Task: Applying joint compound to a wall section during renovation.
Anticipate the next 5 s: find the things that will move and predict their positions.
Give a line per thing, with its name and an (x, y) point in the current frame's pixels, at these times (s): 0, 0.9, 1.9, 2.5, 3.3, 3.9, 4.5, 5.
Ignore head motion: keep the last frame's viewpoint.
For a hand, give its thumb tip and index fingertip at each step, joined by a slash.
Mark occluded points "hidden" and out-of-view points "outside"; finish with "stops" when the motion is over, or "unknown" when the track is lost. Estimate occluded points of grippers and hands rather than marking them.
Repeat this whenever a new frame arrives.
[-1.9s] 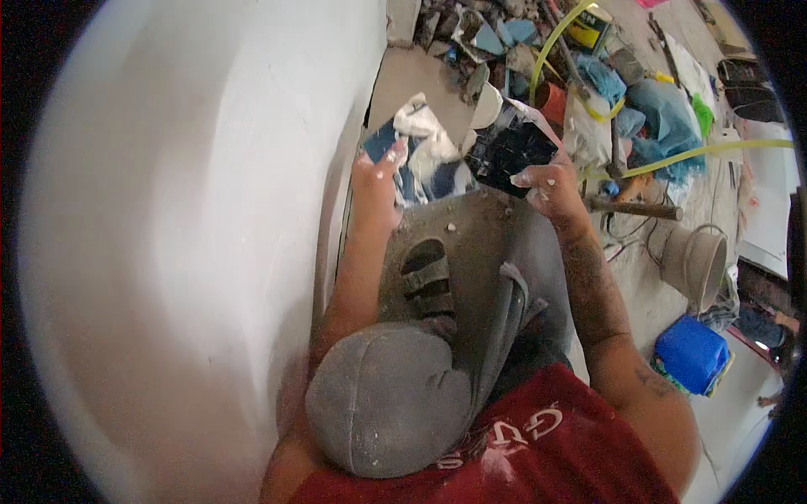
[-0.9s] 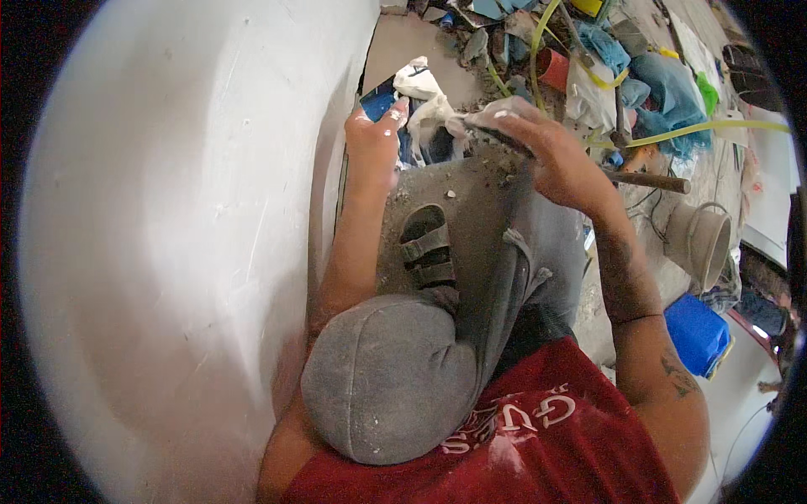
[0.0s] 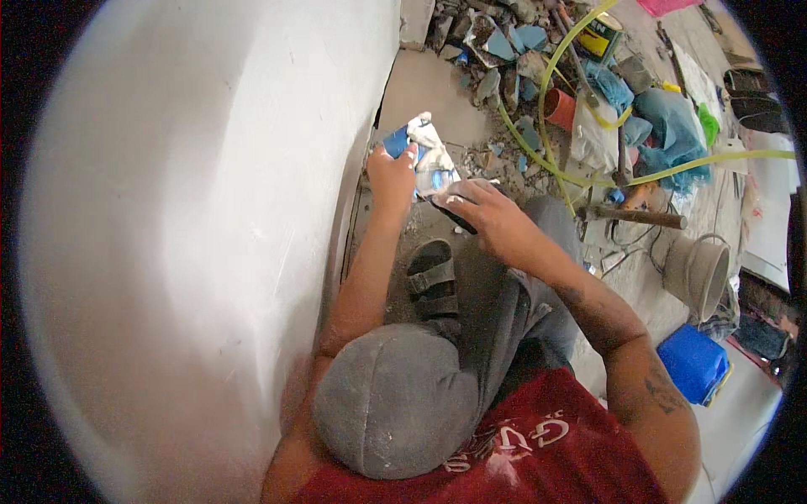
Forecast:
blue steel scraper blade heaped with white compound: (424, 156) (465, 241) (465, 242) (460, 242) (429, 164) (429, 155) (441, 184) (424, 160)
dark steel scraper blade with smeared edge: (455, 212) (424, 28) (422, 24) (440, 36) (534, 127) (498, 181) (553, 127) (566, 127)
left hand: (416, 145)/(410, 150) (456, 229)/(459, 231) (453, 233)/(458, 232) (450, 232)/(456, 230) (418, 164)/(422, 150) (418, 144)/(419, 143) (424, 169)/(431, 170) (412, 154)/(409, 155)
right hand: (475, 221)/(448, 197) (425, 63)/(425, 58) (426, 56)/(417, 50) (450, 65)/(440, 56) (550, 163)/(547, 123) (485, 208)/(487, 162) (573, 157)/(570, 138) (574, 167)/(571, 131)

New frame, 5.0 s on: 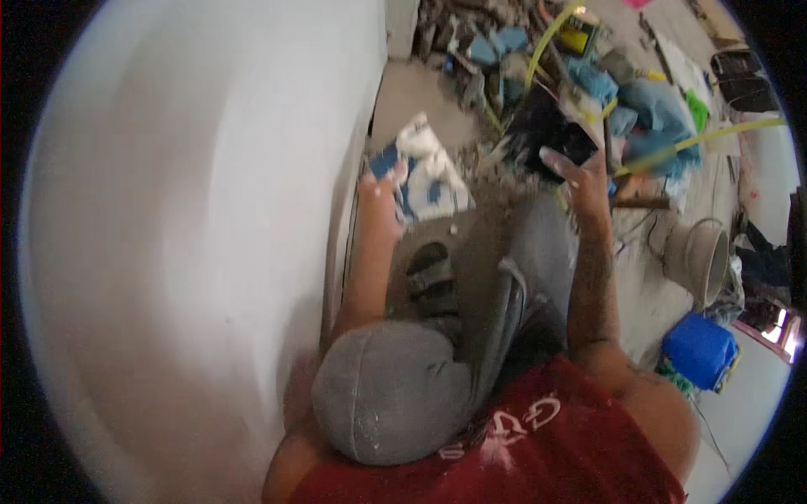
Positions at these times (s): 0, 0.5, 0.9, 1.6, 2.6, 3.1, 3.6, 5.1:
dark steel scraper blade with smeared edge: (547, 132) (481, 194) (450, 218) (452, 184) (442, 213) (492, 192) (517, 173) (504, 176)
left hand: (408, 166)/(406, 168) (406, 167)/(405, 166) (408, 161)/(409, 165) (416, 158)/(417, 179) (404, 157)/(405, 172) (420, 174)/(418, 166) (406, 160)/(412, 152) (394, 160)/(395, 156)
right hand: (557, 168)/(552, 136) (505, 214)/(474, 184) (472, 231)/(442, 206) (479, 208)/(448, 179) (482, 230)/(446, 209) (493, 215)/(485, 175) (522, 200)/(498, 164) (514, 202)/(500, 166)

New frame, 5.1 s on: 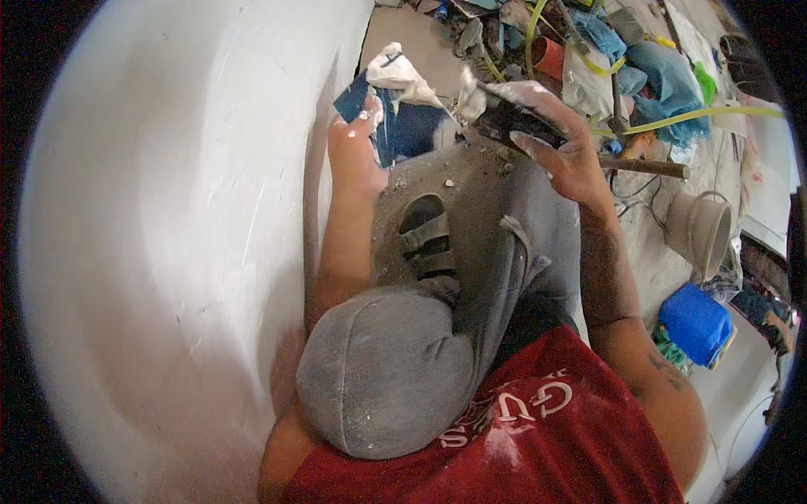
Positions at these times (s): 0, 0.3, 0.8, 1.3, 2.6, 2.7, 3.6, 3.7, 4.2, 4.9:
blue steel scraper blade heaped with white compound: (396, 108) (415, 113) (410, 89) (398, 94) (392, 101) (392, 94) (446, 176) (453, 186) (444, 196) (460, 204)
dark steel scraper blade with smeared edge: (509, 116) (489, 137) (481, 115) (495, 123) (458, 163) (461, 157) (458, 25) (460, 10) (441, 7) (443, 50)
left hand: (379, 100)/(380, 96) (389, 104)/(398, 96) (400, 89)/(397, 88) (387, 89)/(387, 93) (383, 94)/(383, 89) (382, 86)/(381, 81) (427, 168)/(437, 169) (441, 183)/(451, 182) (429, 200)/(439, 189) (440, 205)/(452, 197)
right hand: (521, 147)/(505, 104) (485, 166)/(473, 125) (498, 147)/(464, 103) (520, 154)/(491, 100) (489, 177)/(447, 156) (505, 183)/(464, 159) (476, 49)/(449, 18) (449, 26)/(435, 9) (445, 29)/(428, 9) (465, 66)/(458, 51)

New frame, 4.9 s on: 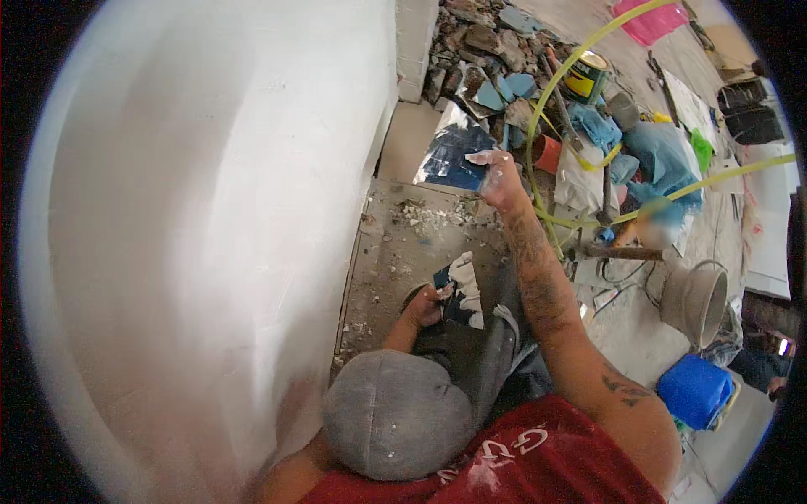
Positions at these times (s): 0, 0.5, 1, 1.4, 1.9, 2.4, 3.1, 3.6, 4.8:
blue steel scraper blade heaped with white compound: (460, 290) (460, 282) (421, 231) (423, 209) (427, 208) (421, 235) (446, 268) (455, 288) (458, 288)
dark steel scraper blade with smeared edge: (455, 151) (476, 149) (510, 175) (482, 224) (495, 225) (525, 168) (448, 106) (455, 127) (435, 98)
left hand: (443, 290)/(454, 283) (447, 292)/(454, 280) (416, 239)/(409, 227) (411, 204)/(414, 197) (407, 203)/(413, 185) (404, 229)/(416, 203) (431, 262)/(441, 259) (443, 284)/(452, 280) (450, 282)/(458, 282)
right hand: (473, 167)/(468, 152) (490, 147)/(480, 135) (521, 192)/(518, 148) (483, 249)/(478, 201) (502, 238)/(495, 207) (550, 173)/(531, 156) (463, 123)/(466, 96) (464, 140)/(463, 123) (449, 109)/(440, 95)

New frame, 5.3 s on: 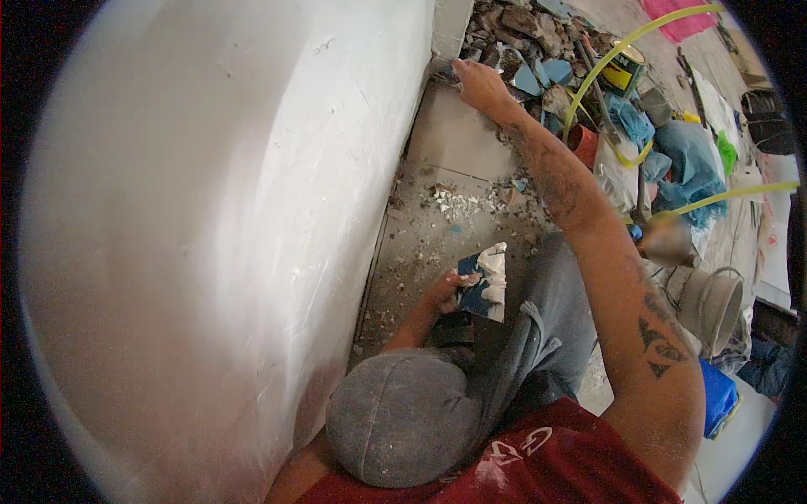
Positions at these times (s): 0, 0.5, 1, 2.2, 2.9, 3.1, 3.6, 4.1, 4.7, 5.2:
dark steel scraper blade with smeared edge: (446, 71) (448, 75) (443, 68) (443, 50) (448, 37) (451, 37) (451, 80) (443, 71) (444, 56) (445, 44)
right hand: (465, 82)/(461, 68) (464, 76)/(465, 74) (462, 68)/(463, 67) (460, 57)/(455, 49) (465, 46)/(461, 35) (470, 53)/(465, 37) (469, 90)/(462, 76) (461, 85)/(461, 82) (466, 69)/(466, 64) (466, 56)/(467, 53)

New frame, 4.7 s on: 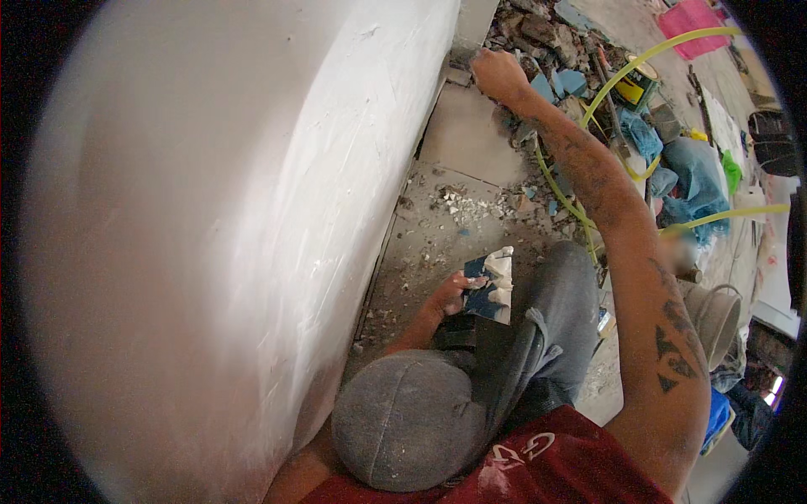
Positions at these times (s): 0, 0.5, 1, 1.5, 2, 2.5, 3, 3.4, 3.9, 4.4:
dark steel scraper blade with smeared edge: (463, 59) (465, 47) (472, 31) (482, 8) (486, 34) (491, 61) (464, 56) (464, 45) (473, 18) outside
right hand: (483, 73)/(484, 69) (484, 61)/(485, 58) (491, 44)/(493, 39) (507, 19)/(519, 17) outside (512, 71)/(511, 52) (487, 70)/(486, 66) (489, 51)/(492, 49) (500, 20)/(503, 16) outside

